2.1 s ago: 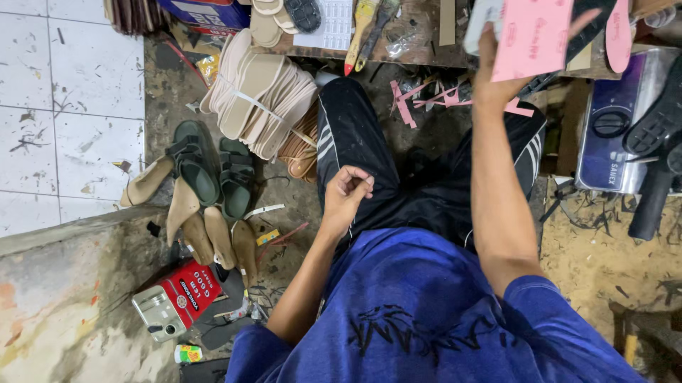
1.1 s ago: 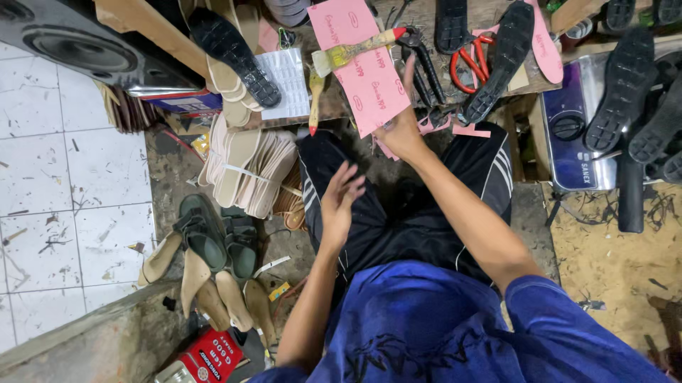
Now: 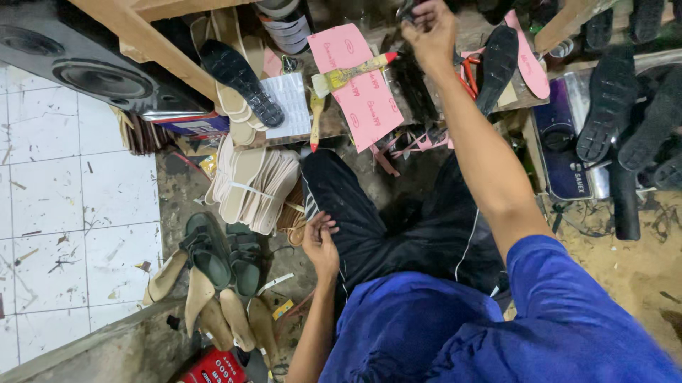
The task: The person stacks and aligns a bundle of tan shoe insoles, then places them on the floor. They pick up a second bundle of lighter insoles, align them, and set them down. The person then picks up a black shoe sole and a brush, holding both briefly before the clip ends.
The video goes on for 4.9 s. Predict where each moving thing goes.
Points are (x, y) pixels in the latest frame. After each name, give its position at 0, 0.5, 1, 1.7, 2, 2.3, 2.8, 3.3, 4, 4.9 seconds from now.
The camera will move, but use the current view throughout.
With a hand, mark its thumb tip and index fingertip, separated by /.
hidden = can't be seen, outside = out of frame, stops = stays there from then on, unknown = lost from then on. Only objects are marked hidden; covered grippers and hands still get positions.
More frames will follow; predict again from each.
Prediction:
dark bottle: (409, 11) (461, 7) (522, 3) (442, 222) (434, 230) (437, 233) (438, 282) (436, 278) (453, 103) (489, 5)
left hand: (324, 223)/(322, 210) (328, 218)/(326, 206) (339, 219)/(339, 207) (429, 240)/(430, 212) (424, 250)/(421, 224) (422, 254)/(419, 226) (442, 307)/(447, 284) (448, 312)/(446, 283) (369, 223)/(351, 194) (339, 220)/(331, 207)

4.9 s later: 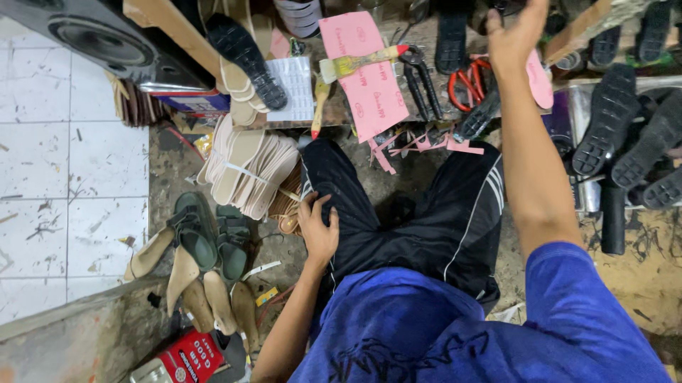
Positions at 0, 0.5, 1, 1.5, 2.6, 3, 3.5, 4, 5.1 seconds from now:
dark bottle: (505, 9) (494, 16) stops
small yellow brush with red tip: (320, 104) (320, 104) (320, 104) (318, 104) (318, 107) (303, 146) (289, 195) (270, 172) hidden
dark glue-stained brush: hidden hidden hidden (328, 95) (325, 108) (323, 161) (357, 197) (401, 189) (441, 189)
left hand: (333, 210)/(327, 197) (332, 199)/(328, 186) (326, 129)/(317, 110) (352, 107)/(337, 97) (323, 112)/(315, 100) (329, 173)/(312, 147) (293, 193)/(289, 179) (267, 173)/(264, 162) (264, 81)/(248, 66)
right hand: (491, 1)/outside (409, 141)/(410, 131) (434, 196)/(432, 190) (423, 198)/(420, 190) (416, 202)/(413, 193) (368, 204)/(366, 189) (367, 209)/(361, 194) (414, 206)/(412, 189) (451, 201)/(450, 191)

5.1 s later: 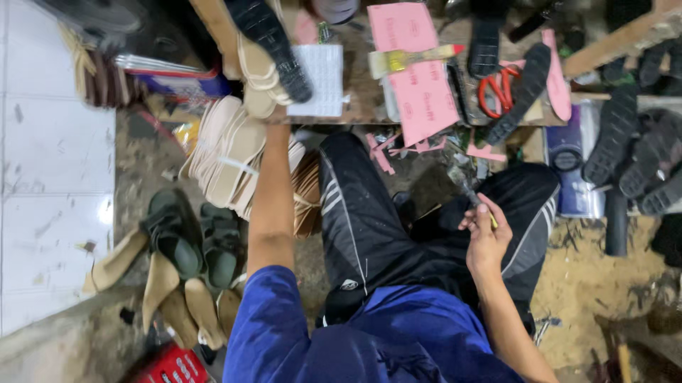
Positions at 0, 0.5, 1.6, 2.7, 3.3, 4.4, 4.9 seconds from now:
left hand: (286, 70)/(267, 51) (294, 83)/(290, 67) (299, 93)/(288, 75) (309, 78)/(299, 58) (307, 76)/(298, 56) (294, 80)/(284, 67) (292, 92)/(285, 92)

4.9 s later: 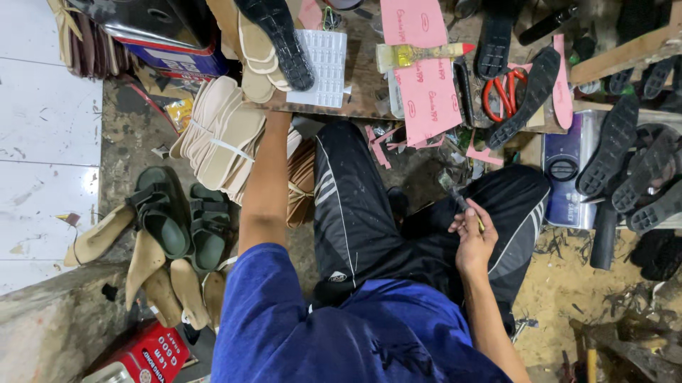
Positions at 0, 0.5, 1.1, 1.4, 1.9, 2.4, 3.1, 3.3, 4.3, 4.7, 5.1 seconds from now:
wide wooden brush with red tip: (422, 53) (422, 53) (438, 27) (429, 33) (473, 138) (456, 153) (455, 160) (474, 171) (473, 192) (472, 187) (473, 193)
dark glue-stained brush: (459, 200) (464, 196) (480, 198) (482, 196) (577, 209) (556, 209) (536, 193) (541, 195) (538, 199) (535, 196) (534, 202)
left hand: (293, 77)/(285, 77) (385, 93)/(390, 69) (439, 42)/(435, 22) (450, 17)/(451, 16) (488, 149)/(485, 127) (464, 162)/(457, 145) (431, 180)/(444, 169) (458, 198)/(467, 177) (479, 206)/(487, 192) (475, 205)/(484, 190) (473, 206)/(482, 181)
right hand: (472, 210)/(468, 200) (477, 208)/(473, 197) (491, 208)/(486, 197) (499, 208)/(490, 197) (605, 219)/(585, 212) (547, 205)/(540, 195) (525, 218)/(523, 196) (530, 220)/(531, 199) (540, 218)/(540, 199) (529, 221)/(529, 202) (524, 222)/(531, 206)

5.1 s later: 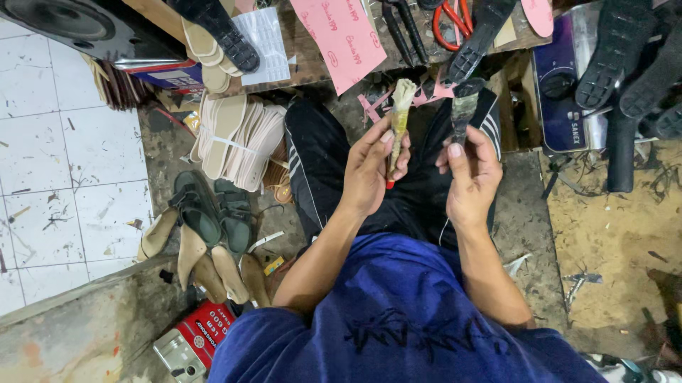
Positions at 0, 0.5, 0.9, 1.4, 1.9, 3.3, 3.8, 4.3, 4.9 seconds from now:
wide wooden brush with red tip: (399, 128) (393, 144) (383, 130) (388, 121) (385, 112) (423, 164) (362, 198) (360, 206) (399, 183)
dark glue-stained brush: (460, 122) (544, 56) (475, 106) (440, 108) (402, 121) (423, 170) (357, 204) (357, 214) (393, 190)
left hand: (388, 139)/(400, 112) (379, 149)/(406, 121) (373, 132)/(406, 110) (385, 131)/(383, 104) (392, 143)/(388, 117) (387, 201)/(401, 189) (377, 194)/(390, 187) (375, 199)/(388, 186) (383, 193)/(394, 187)
right hand: (452, 146)/(460, 128) (527, 84)/(528, 75) (477, 127)/(469, 108) (432, 143)/(447, 114) (403, 154)/(414, 125) (412, 180)/(419, 169) (366, 224)/(375, 206) (365, 231)/(371, 213) (394, 211)/(400, 196)

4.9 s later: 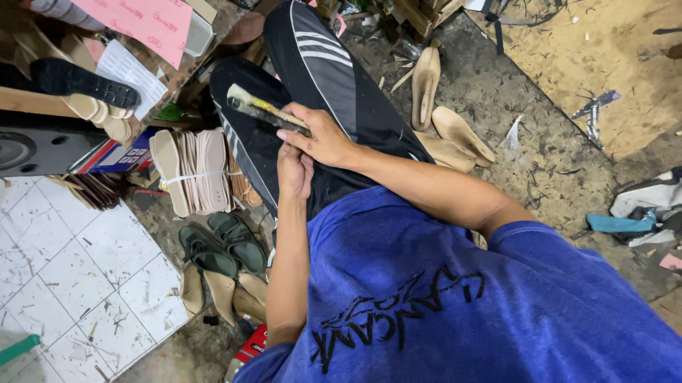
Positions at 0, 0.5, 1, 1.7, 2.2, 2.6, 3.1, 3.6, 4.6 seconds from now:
wide wooden brush with red tip: (266, 107) (290, 63) (309, 19) (282, 57) (242, 120) (230, 111) (228, 101) (230, 98) (243, 78)
dark glue-stained brush: (266, 117) (284, 69) (312, 38) (291, 69) (241, 126) (240, 114) (224, 108) (223, 103) (237, 109)
left hand: (296, 135)/(304, 124) (297, 135)/(298, 122) (316, 130)/(316, 115) (301, 120)/(305, 108) (262, 128)/(263, 118) (259, 124)/(258, 119) (239, 118)/(239, 106) (236, 108)/(239, 98) (239, 114)/(240, 99)
right hand: (280, 136)/(281, 121) (297, 94)/(297, 84) (312, 59)/(308, 57) (300, 75)/(289, 82) (263, 134)/(253, 108) (260, 122)/(252, 114) (249, 121)/(240, 102) (257, 125)/(246, 103) (264, 94)/(259, 80)

